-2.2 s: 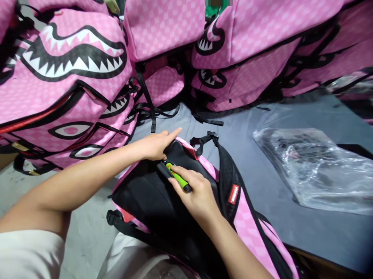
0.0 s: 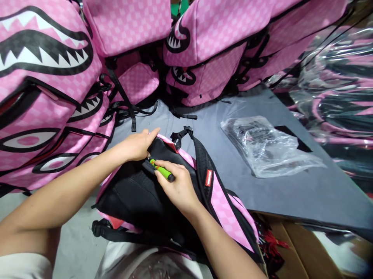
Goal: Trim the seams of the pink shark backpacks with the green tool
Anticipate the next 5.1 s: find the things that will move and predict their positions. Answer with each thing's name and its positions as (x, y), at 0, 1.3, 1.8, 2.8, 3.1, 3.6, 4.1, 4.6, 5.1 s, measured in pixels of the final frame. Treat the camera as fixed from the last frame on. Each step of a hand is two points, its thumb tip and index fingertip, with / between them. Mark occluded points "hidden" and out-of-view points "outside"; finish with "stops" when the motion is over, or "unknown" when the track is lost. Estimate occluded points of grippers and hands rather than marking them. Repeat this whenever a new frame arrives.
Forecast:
green pen-shaped trimming tool: (162, 170) (292, 177) hidden (264, 165) (264, 173) (266, 175) (283, 187) (318, 246) (241, 244)
pink shark backpack: (169, 205) (154, 186) (160, 193) (161, 196) (160, 197) (160, 197) (158, 198) (182, 227) (159, 223)
clear plastic bag of tags: (263, 146) (281, 144) (253, 147) (242, 153) (241, 155) stops
small black tag card: hidden hidden hidden (247, 172) (243, 176) (242, 176) (261, 183) (269, 214) (193, 204)
left hand: (148, 155)/(159, 129) (149, 148)/(153, 128) (149, 148)/(156, 129) (148, 153)/(157, 129) (148, 153)/(157, 129) (148, 153)/(156, 128) (147, 153)/(156, 128) (191, 170)/(192, 146) (180, 197)/(181, 201)
right hand: (158, 172)/(153, 164) (292, 184)/(289, 172) (224, 164)/(226, 160) (249, 158)/(249, 159) (250, 165)/(249, 168) (250, 167)/(248, 171) (265, 183)/(264, 185) (280, 219)/(265, 215) (214, 216)/(204, 215)

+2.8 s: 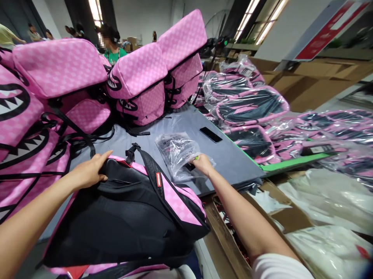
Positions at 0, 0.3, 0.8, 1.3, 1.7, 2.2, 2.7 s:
green pen-shaped trimming tool: (196, 158) (198, 163) (199, 164) (207, 169) (201, 196) (163, 214) (128, 182)
pink shark backpack: (125, 213) (124, 214) (125, 214) (123, 217) (132, 225) (112, 232) (127, 222)
small black tag card: (189, 167) (189, 170) (188, 170) (197, 171) (181, 188) (135, 202) (117, 184)
left hand: (106, 175)/(111, 151) (106, 175)/(111, 151) (106, 175)/(110, 151) (105, 175)/(110, 151) (132, 177)/(130, 158) (126, 201)/(128, 204) (95, 194)/(84, 177)
right hand: (187, 156)/(188, 157) (189, 161)/(190, 163) (190, 162)/(190, 165) (199, 170)/(199, 172) (187, 189)/(179, 190) (149, 204)/(142, 206) (128, 181)/(120, 183)

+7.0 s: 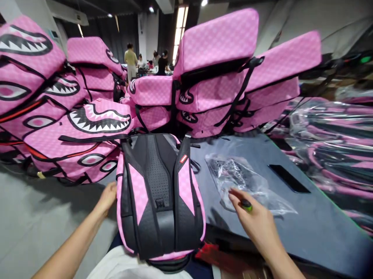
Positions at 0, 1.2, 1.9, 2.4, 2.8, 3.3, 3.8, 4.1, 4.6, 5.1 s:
green pen-shaped trimming tool: (245, 205) (203, 196) (225, 212) (216, 196) (206, 183) (202, 189) (198, 187) (199, 187) (197, 187) (200, 191)
pink shark backpack: hidden (161, 193) (160, 194) (159, 194) (156, 193) (155, 183) (154, 184) stops
right hand: (228, 195)/(226, 190) (197, 192)/(198, 187) (206, 200)/(206, 191) (250, 180)/(203, 175) (195, 175)/(201, 172) (193, 184)/(192, 187) (189, 182)/(189, 184) (188, 182)/(188, 185) (188, 181)/(187, 186) (189, 185)/(189, 188)

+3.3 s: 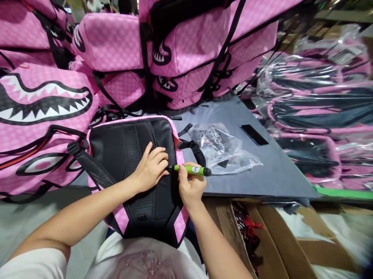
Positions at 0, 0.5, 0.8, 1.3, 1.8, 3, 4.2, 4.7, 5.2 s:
green pen-shaped trimming tool: (191, 170) (187, 168) (188, 168) (186, 168) (190, 172) (194, 174) (173, 178) (186, 193) (205, 214)
pink shark backpack: (139, 174) (138, 175) (137, 175) (136, 175) (135, 175) (133, 173) hidden hidden (168, 231)
right hand: (182, 167)/(181, 168) (177, 165)/(177, 166) (176, 165)/(176, 167) (176, 165)/(175, 168) (178, 169)/(177, 171) (179, 170)/(178, 173) (166, 173)/(172, 175) unknown

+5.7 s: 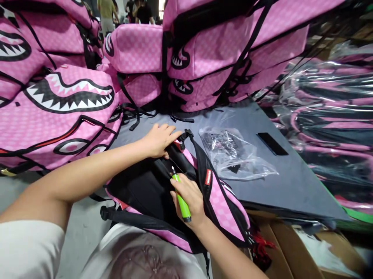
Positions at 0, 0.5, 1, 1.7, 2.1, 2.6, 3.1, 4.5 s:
green pen-shaped trimming tool: (181, 198) (189, 184) (202, 164) (185, 163) (185, 165) (181, 165) stops
pink shark backpack: (172, 194) (173, 193) (169, 190) (167, 187) (168, 186) (166, 186) (165, 187) (162, 185)
left hand: (167, 155)/(182, 130) (173, 157)/(194, 133) (174, 155)/(184, 130) (172, 153)/(178, 129) (171, 153)/(178, 130) (171, 152)/(177, 130) (171, 151)/(177, 131) (170, 147)/(176, 131)
right hand: (173, 189)/(169, 178) (180, 180)/(181, 167) (188, 162)/(188, 159) (183, 166)/(178, 162) (183, 166)/(174, 162) (182, 167)/(175, 163) (178, 166)/(174, 162) (183, 167)/(170, 163)

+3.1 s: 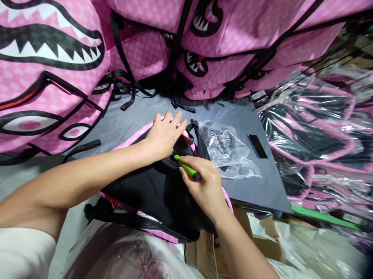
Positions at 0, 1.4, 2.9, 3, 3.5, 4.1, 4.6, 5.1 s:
green pen-shaped trimming tool: (186, 167) (185, 168) (178, 178) (179, 179) (180, 179) (176, 167) (175, 165) (171, 163)
pink shark backpack: (162, 188) (159, 185) (175, 196) (177, 197) (181, 202) (181, 200) (175, 197) (170, 191)
left hand: (174, 145)/(186, 122) (173, 140)/(184, 121) (157, 155)/(183, 113) (154, 155)/(183, 112) (154, 150)/(184, 113) (152, 144)/(178, 114) (155, 142)/(166, 110) (154, 140)/(165, 109)
right hand: (184, 168)/(180, 162) (189, 169)/(173, 163) (174, 177)/(166, 170) (175, 179)/(166, 173) (177, 180)/(170, 172) (170, 169)/(169, 160) (171, 166)/(165, 157) (167, 161)/(166, 155)

